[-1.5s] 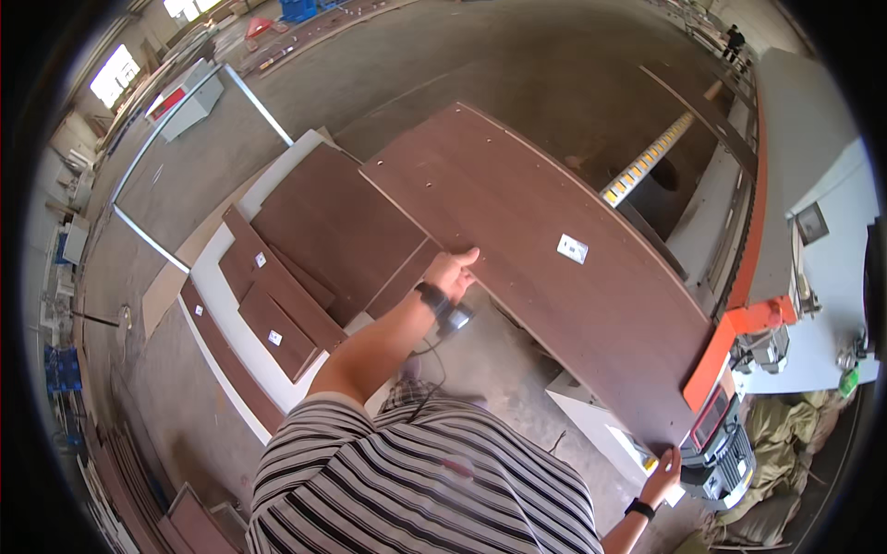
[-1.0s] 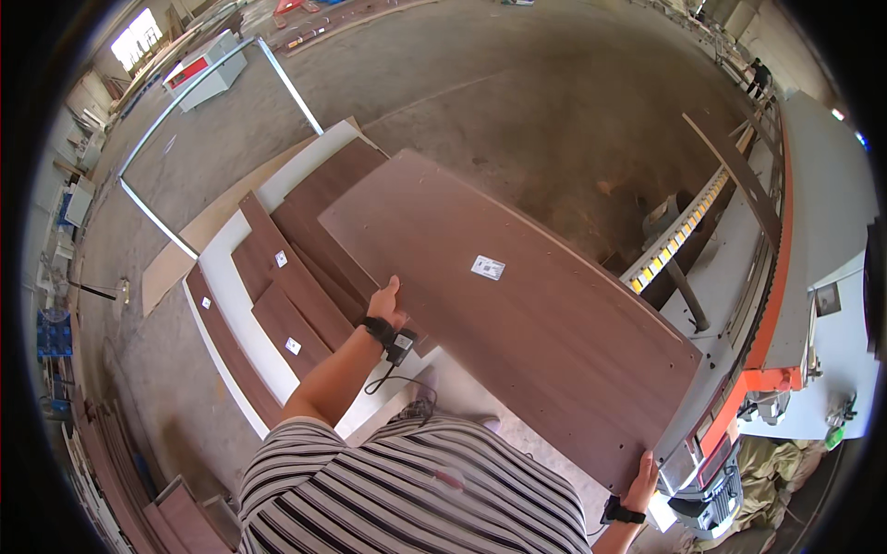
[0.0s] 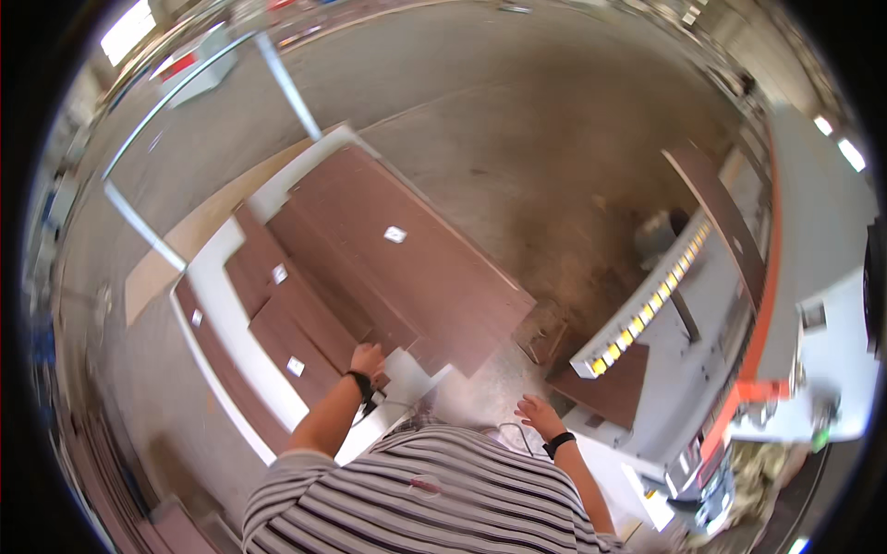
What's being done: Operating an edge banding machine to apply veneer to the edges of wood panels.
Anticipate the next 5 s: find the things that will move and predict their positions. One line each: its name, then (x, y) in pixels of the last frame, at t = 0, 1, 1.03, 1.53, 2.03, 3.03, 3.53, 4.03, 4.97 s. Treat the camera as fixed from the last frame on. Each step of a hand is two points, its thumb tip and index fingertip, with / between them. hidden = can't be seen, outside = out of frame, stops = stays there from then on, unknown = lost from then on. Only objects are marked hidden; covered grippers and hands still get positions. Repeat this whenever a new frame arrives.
large brown wood panel: (721, 217) (721, 217) (721, 217) (721, 217) (650, 313) (526, 350) (434, 278) (393, 266) (393, 266)
left hand: (371, 343)/(369, 352) (491, 310)/(492, 309) (496, 306)/(497, 306) (554, 261)/(550, 265) (597, 253)/(592, 256) (417, 333)/(420, 334) (417, 319)/(421, 319) (379, 370)/(374, 370) (486, 320)/(486, 315)
right hand: (518, 399)/(519, 396) (541, 458)/(538, 449) (541, 457)/(537, 449) (553, 461)/(552, 458) (596, 481)/(590, 478) (623, 432)/(615, 420) (502, 359)/(492, 368) (528, 410)/(523, 410) (531, 464)/(530, 462)

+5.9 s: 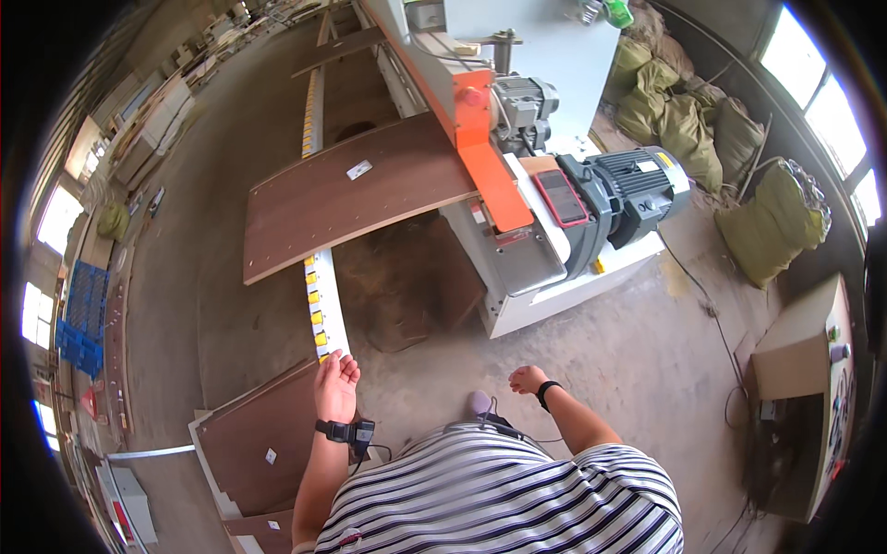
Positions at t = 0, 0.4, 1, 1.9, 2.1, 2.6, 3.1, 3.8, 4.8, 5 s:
large brown wood panel with drilled holes: (353, 191) (353, 191) (325, 361) (305, 535) (293, 523) (279, 452) (260, 452) stops
medium brown wood panel with drilled holes: (340, 51) (340, 51) (340, 51) (340, 51) (340, 51) (340, 51) (340, 51) (340, 51) (409, 254) (411, 294)
left hand: (332, 356)/(340, 349) (346, 292)/(359, 288) (372, 378)/(369, 368) (363, 552)/(360, 543) (340, 545)/(337, 537) (300, 483)/(300, 481) (317, 495)/(313, 488) (345, 456)/(349, 452) (369, 320)/(367, 314) (364, 373)/(364, 365)
right hand: (512, 375)/(509, 377) (538, 373)/(536, 376) (576, 274)/(569, 278) (306, 483)/(291, 470) (300, 481)/(285, 461) (313, 463)/(297, 439) (330, 428)/(330, 420) (472, 370)/(471, 374) (577, 295)/(572, 301) (567, 282)/(560, 291)

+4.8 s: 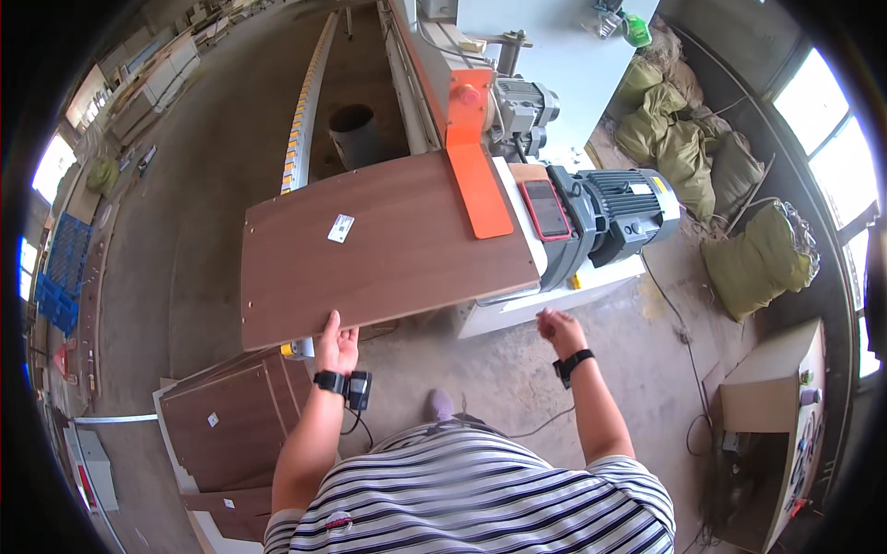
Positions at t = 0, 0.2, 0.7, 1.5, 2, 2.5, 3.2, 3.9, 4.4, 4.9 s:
medium brown wood panel with drilled holes: (381, 247) (376, 289) (302, 373) (242, 419) (233, 427) stops
long narrow brown wood strip: (229, 501) (229, 501) (229, 501) (229, 501) (250, 500) (248, 532) outside outside stops
left hand: (332, 313)/(330, 306) (322, 366)/(323, 358) (279, 450)/(281, 442) (313, 486)/(322, 479) (322, 481)/(335, 483) (315, 529)/(334, 521) outside (314, 487)/(320, 485) (324, 453)/(323, 453) (321, 461)/(320, 464)
right hand: (545, 307)/(539, 313) (536, 295)/(527, 303) (393, 361)/(384, 347) (289, 417)/(296, 420) (395, 401)/(403, 401) (363, 401)/(370, 402) (367, 405)/(373, 405) (419, 396)/(416, 398) (474, 391)/(470, 388) (466, 384)/(465, 382)

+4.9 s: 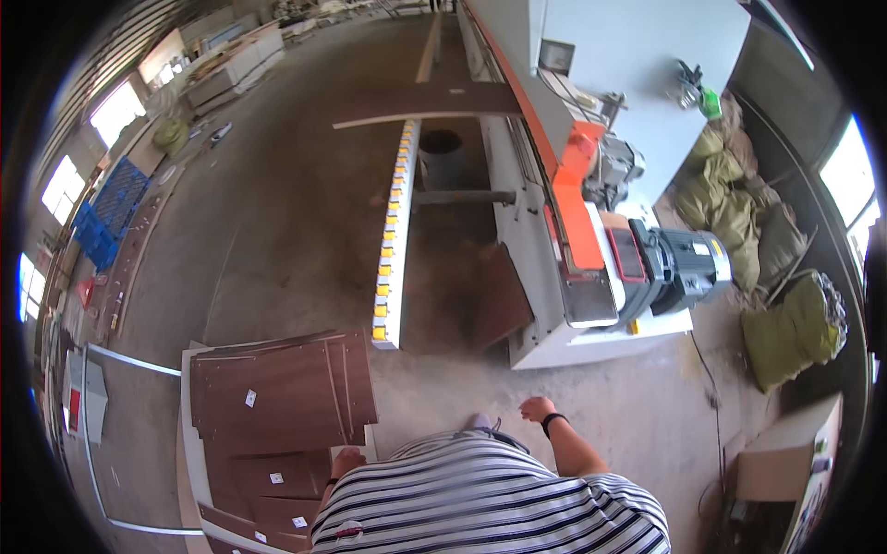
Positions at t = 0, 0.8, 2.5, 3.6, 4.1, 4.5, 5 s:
long brown wood panel: (432, 101) (432, 101) (436, 254) (369, 372) (316, 396) (267, 397) (267, 397)
left hand: (361, 455)/(359, 458) (365, 451)/(367, 451) (418, 298)/(423, 296) (343, 425)/(345, 420) (318, 436)/(322, 429) (301, 468)/(307, 466) (369, 463)/(369, 466)
right hand: (523, 413)/(523, 411) (513, 412)/(511, 411) (583, 384)/(580, 387) (490, 347)/(478, 336) (390, 386)/(405, 401) (381, 405)/(386, 402) (477, 402)/(479, 402)

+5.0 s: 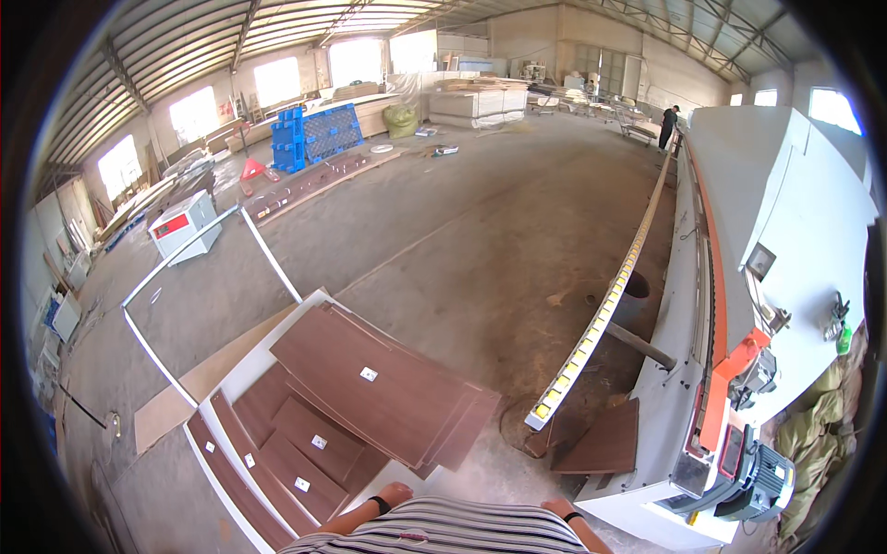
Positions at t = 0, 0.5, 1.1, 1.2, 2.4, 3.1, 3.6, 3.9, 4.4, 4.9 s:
small brown panel with two round holes: hidden hidden hidden hidden hidden hidden (735, 364) (735, 364) (714, 403) (638, 389)
left hand: (412, 491)/(408, 493) (421, 481)/(415, 479) (414, 482)/(410, 483) (413, 482)/(410, 483) (415, 485)/(406, 482) (419, 483)/(417, 491) (413, 488)/(410, 492) (414, 484)/(409, 487) (411, 490)/(406, 489) (524, 440)/(530, 438)
right hand: (538, 505)/(539, 507) (550, 508)/(551, 512) (548, 505)/(548, 510) (547, 505)/(548, 511) (536, 522)/(537, 521) (578, 492)/(571, 493) (676, 401)/(670, 395) (692, 394)/(685, 391) (681, 430)/(678, 425) (611, 459)/(606, 447)

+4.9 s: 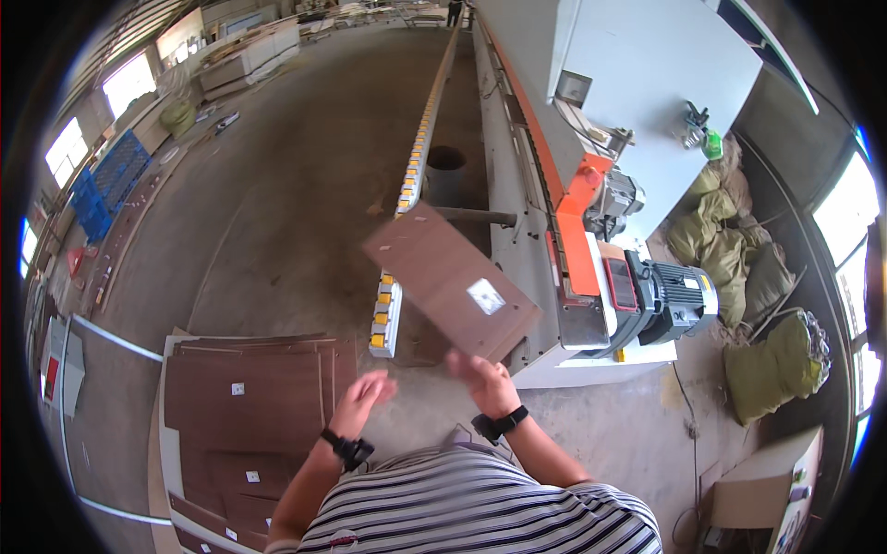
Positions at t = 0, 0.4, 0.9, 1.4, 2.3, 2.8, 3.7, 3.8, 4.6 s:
small brown panel with two round holes: (450, 281) (288, 316) (281, 348) (316, 395) (264, 470) (245, 462) (245, 462) (245, 462) hidden
small brown wood panel: hidden hidden hidden hidden hidden (572, 266) (267, 467) (269, 478) (255, 472)
left hand: (379, 380)/(387, 373) (310, 401)/(300, 372) (306, 432)/(292, 401) (307, 465)/(294, 442) (287, 480)/(283, 481) (338, 487)/(340, 486) (285, 481)/(287, 473) (287, 490)/(288, 482) (271, 489)/(269, 495)
right hand: (477, 357)/(465, 345) (411, 337)/(394, 337) (362, 362)/(364, 361) (322, 399)/(317, 396) (466, 404)/(465, 402) (579, 299)/(565, 292) (361, 428)/(359, 432) (363, 427)/(362, 433) (424, 420)/(423, 426)

